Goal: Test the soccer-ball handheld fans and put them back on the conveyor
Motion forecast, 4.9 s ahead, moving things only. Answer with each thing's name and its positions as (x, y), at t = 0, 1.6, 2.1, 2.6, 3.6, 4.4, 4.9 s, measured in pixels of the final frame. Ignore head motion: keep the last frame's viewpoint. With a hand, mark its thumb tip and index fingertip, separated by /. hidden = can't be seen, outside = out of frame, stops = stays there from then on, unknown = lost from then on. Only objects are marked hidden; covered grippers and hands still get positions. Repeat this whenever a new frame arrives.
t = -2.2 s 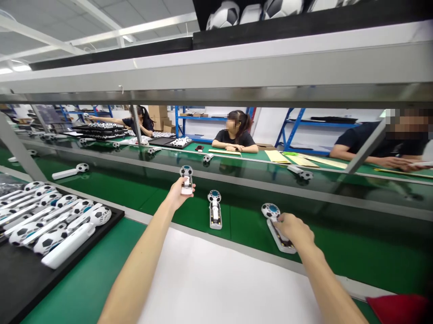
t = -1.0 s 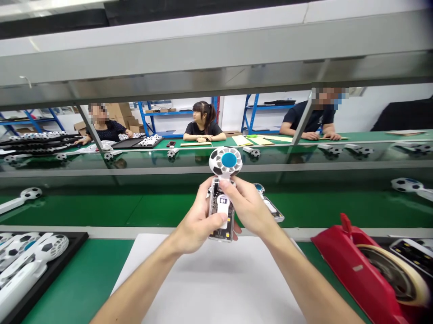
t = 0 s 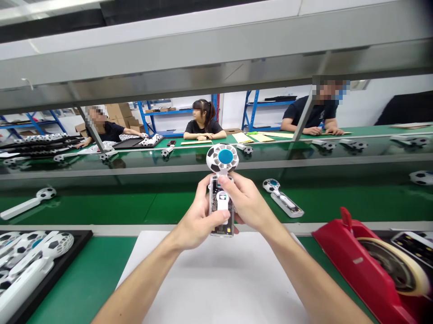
soccer-ball handheld fan: (222, 189) (262, 179) (255, 176) (250, 174) (219, 197) (294, 197) (294, 197)
left hand: (233, 210)/(219, 177) (204, 189)/(199, 169) (174, 172)/(180, 183) (172, 177)/(177, 174) (172, 179)/(177, 179) (180, 184)/(186, 186) (182, 186)/(187, 188)
right hand: (217, 175)/(216, 188) (255, 162)/(258, 165) unknown

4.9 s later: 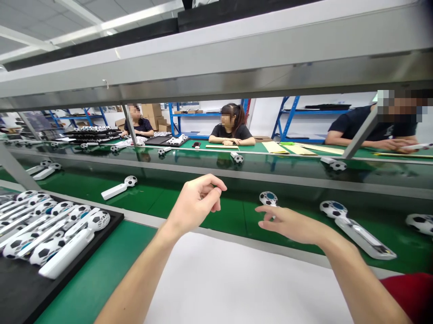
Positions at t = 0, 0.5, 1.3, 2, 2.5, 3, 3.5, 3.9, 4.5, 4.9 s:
soccer-ball handheld fan: (120, 187) (120, 187) (120, 187) (143, 189) (255, 181) hidden hidden hidden hidden hidden
left hand: (219, 191)/(224, 194) (214, 187)/(218, 190) (177, 178)/(180, 178) (144, 194)/(139, 191) (200, 171)/(217, 183) (237, 171)/(258, 176) (215, 172)/(230, 175) (231, 173)/(224, 166) (234, 171)/(224, 156) (227, 172)/(221, 150)
right hand: (258, 221)/(255, 212) (263, 219)/(260, 209) (266, 218)/(263, 207) (281, 213)/(275, 202) (238, 211)/(229, 209) (247, 212)/(238, 196) (228, 223)/(225, 190) (231, 217)/(224, 199) (248, 216)/(231, 201) (265, 205)/(246, 207)

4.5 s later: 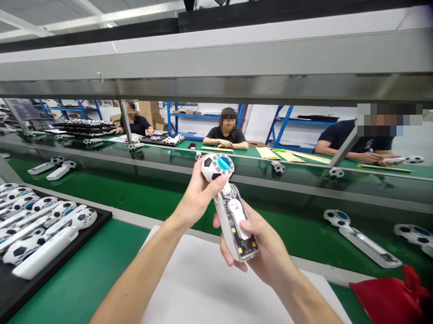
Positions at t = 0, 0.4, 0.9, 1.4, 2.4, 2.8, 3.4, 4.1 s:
soccer-ball handheld fan: hidden hidden hidden hidden (244, 224) (277, 219) (322, 213) (251, 211)
left hand: (226, 173)/(217, 157) (219, 174)/(214, 151) (209, 172)/(213, 153) (208, 174)/(211, 153) (219, 187)/(232, 172) (206, 180)/(219, 176) (280, 262)/(269, 225) (243, 238)/(240, 217)
right hand: (236, 218)/(221, 202) (253, 207)/(235, 209) (250, 212)/(231, 211) (247, 213)/(228, 199) (240, 219)/(228, 216) unknown

